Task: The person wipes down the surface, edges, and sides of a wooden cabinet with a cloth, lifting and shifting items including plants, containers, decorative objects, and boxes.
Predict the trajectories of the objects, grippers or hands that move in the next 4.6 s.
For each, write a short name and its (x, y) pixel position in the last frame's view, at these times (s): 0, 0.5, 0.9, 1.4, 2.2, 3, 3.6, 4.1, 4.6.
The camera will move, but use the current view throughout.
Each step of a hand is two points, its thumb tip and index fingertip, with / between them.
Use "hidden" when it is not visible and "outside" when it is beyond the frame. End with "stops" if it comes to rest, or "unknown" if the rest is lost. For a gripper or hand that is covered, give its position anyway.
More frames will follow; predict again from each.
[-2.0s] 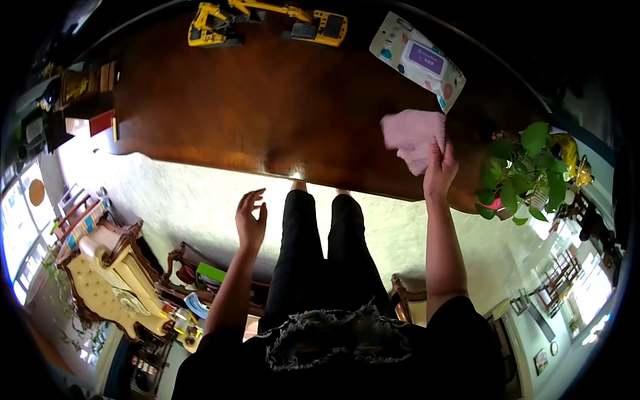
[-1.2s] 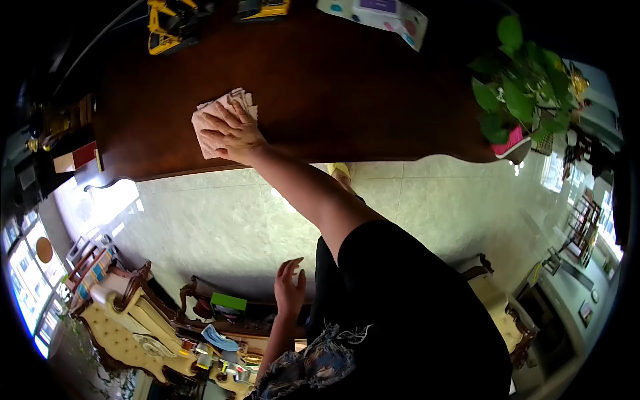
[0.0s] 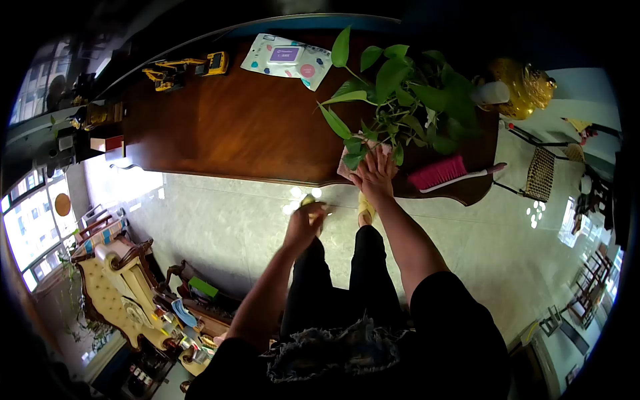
pink cloth: (364, 161) (362, 161) (362, 163) (331, 144) (332, 43) (324, 151) (337, 164) (347, 161) (347, 161)
wipes pack with purple lid: (286, 59) (287, 60) (285, 63) (232, 148) (225, 164) (267, 75) (280, 63) stops
left hand: (320, 216)/(323, 209) (289, 77)/(290, 84) (289, 72)/(289, 74) (236, 170)/(235, 166) (228, 188)/(226, 184) (266, 88)/(267, 84) (285, 93)/(287, 91) (371, 114)/(371, 98) (351, 136)/(350, 119)
right hand: (350, 176)/(358, 160) (351, 178)/(360, 156) (359, 181)/(360, 159) (321, 164)/(321, 139) (314, 41)/(328, 28) (315, 171)/(310, 150) (330, 182)/(330, 159) (332, 176)/(335, 162) (330, 178)/(332, 154)

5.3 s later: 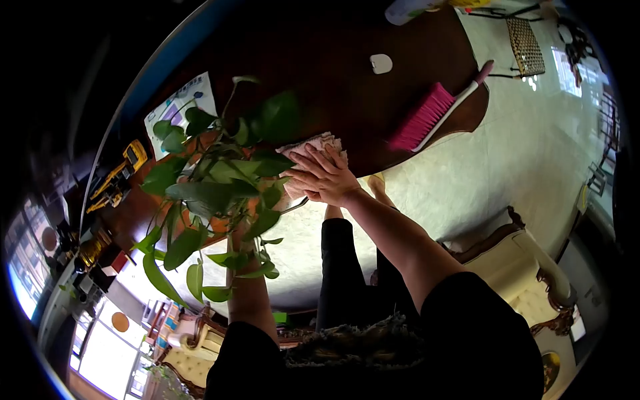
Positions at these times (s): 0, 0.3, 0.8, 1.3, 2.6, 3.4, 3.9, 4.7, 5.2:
pink cloth: (311, 163) (309, 164) (310, 164) (309, 164) outside (310, 28) (280, 158) (335, 164) (363, 156)
leafy green plant in glass vase: (215, 190) (185, 212) (177, 208) (173, 208) (165, 213) stops
small white case: (381, 64) (381, 64) (381, 64) (381, 64) (381, 64) (381, 64) (381, 64) (381, 64) (331, 70)
left hand: (261, 190)/(242, 176) (217, 203)/(201, 200) (210, 204)/(194, 206) (208, 203)/(192, 205) (239, 176)/(218, 182) (241, 176)/(218, 183) (238, 181)/(222, 185) (381, 107)/(368, 74) (341, 72)/(328, 61)
right hand: (304, 194)/(289, 175) (305, 191)/(287, 173) (305, 190)/(288, 173) (304, 191)/(287, 172) outside (290, 46)/(293, 16) (283, 184)/(261, 174) (351, 172)/(344, 156) (357, 177)/(341, 170)

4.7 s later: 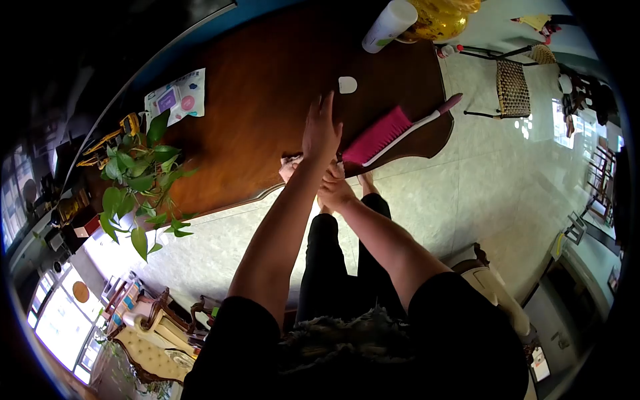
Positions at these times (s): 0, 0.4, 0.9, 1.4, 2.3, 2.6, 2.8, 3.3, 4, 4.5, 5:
pink cloth: (296, 169) (319, 164) (308, 166) (320, 161) (323, 157) (309, 166) (410, 144) (433, 67) (442, 110) (402, 86) (315, 52)
small white case: (347, 85) (303, 85) (274, 100) stops
pink hand brush: (389, 133) (389, 133) (390, 132) (399, 169) (293, 249) (291, 240) (308, 224) (314, 184) (300, 156) stops
tall white bottle: (389, 26) (389, 26) (389, 26) (389, 26) (389, 26) (389, 26) (389, 26) (389, 26) (389, 26) (384, 31) (305, 59)
left hand: (338, 122)/(330, 92) (310, 88)/(302, 77) (431, 135)/(428, 111) (447, 162)/(446, 150) (304, 251)/(298, 238) (306, 240)/(301, 225) (329, 217)/(328, 201) (338, 179)/(341, 165) (328, 156)/(333, 144) (391, 52)/(372, 30) (327, 55)/(306, 43)
right hand: (310, 179)/(305, 163) (310, 181)/(296, 172) (311, 181)/(296, 168) (318, 176)/(305, 159) (318, 173)/(308, 153) (317, 174)/(302, 167) (401, 158)/(392, 145) (428, 74)/(442, 60) (432, 120)/(446, 101) (384, 107)/(380, 83) (302, 79)/(294, 63)

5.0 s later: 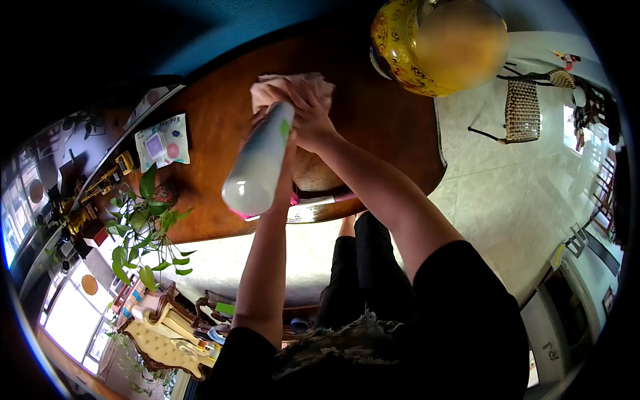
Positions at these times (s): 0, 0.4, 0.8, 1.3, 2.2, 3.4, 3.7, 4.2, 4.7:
pink cloth: (293, 96) (309, 44) (352, 92) (421, 130) (398, 144) (395, 148) stops
leafy green plant in glass vase: (147, 222) (147, 222) (147, 222) (147, 222) (147, 222) (147, 222) (144, 225) (144, 230) (148, 286)
small white case: (253, 151) (253, 151) (253, 151) (253, 151) (251, 148) (297, 77) stops
tall white bottle: (259, 162) (247, 175) (264, 111) (313, 59) (339, 50) stops
left hand: (293, 129)/(269, 116) (279, 150)/(255, 134) (296, 108)/(270, 95) (338, 79)/(316, 71) (266, 148)/(247, 131) (195, 213)/(189, 217) (173, 202)/(167, 204) (158, 206)/(156, 205) (151, 260)/(148, 255)
right hand: (280, 129)/(270, 111) (282, 62)/(281, 38) (332, 114)/(327, 86) (408, 145)/(417, 122) (379, 159)/(381, 135) stops

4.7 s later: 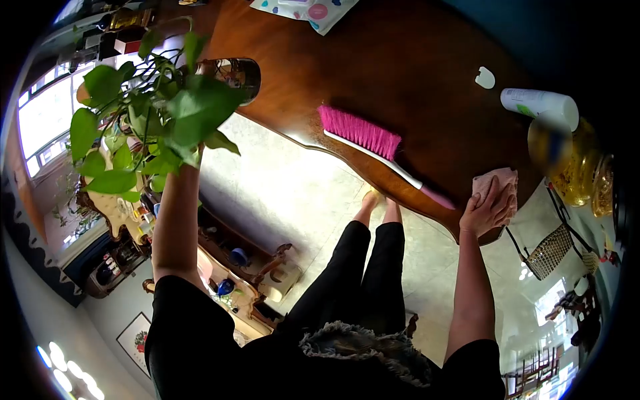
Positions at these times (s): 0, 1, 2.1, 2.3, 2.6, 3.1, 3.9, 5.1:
pink cloth: (495, 195) (498, 195) (499, 195) (498, 195) (498, 195) (496, 195) (365, 121) (504, 236)
leafy green plant in glass vase: (165, 110) (308, 126) (470, 73) stops
pink hand brush: (372, 146) (372, 146) (372, 146) (372, 146) (372, 146) (378, 143) (322, 182) (466, 146)
left hand: (192, 85)/(190, 79) (318, 102)/(309, 84) (452, 79)/(445, 61) (443, 81)/(436, 63) (401, 140)/(388, 130) (416, 170)/(415, 184) (314, 229)/(313, 238) (459, 203)/(470, 191)
right hand: (479, 192)/(496, 178) (481, 194)/(497, 179) (481, 194)/(497, 179) (481, 195)/(497, 179) (480, 194)/(497, 179) (480, 193)/(497, 177) (353, 141)/(351, 116) (487, 237)/(510, 234)

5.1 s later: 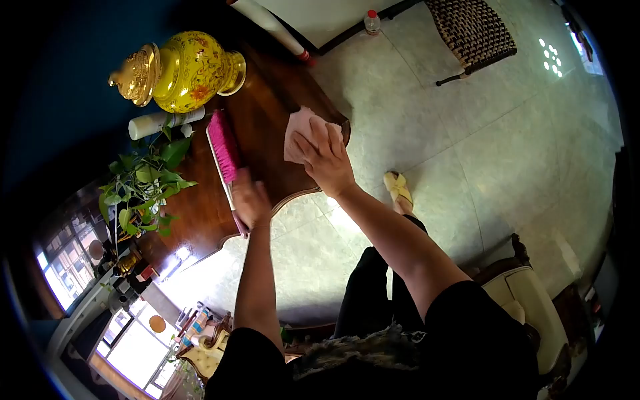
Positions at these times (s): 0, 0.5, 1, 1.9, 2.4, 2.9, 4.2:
pink cloth: (311, 137) (252, 62) (251, 57) (321, 162) (305, 107) (296, 76) (336, 113)
left hand: (259, 183)/(247, 172) (283, 171)/(267, 153) (282, 175)/(269, 161) (278, 183)/(267, 169) (285, 176)/(275, 163) (283, 175)/(274, 162) (281, 179)/(274, 162)
right hand: (307, 159)/(294, 134) (256, 73)/(251, 51) (250, 63)/(243, 46) (319, 180)/(303, 173) (311, 115)/(293, 103) (294, 79)/(286, 70) (336, 115)/(331, 108)

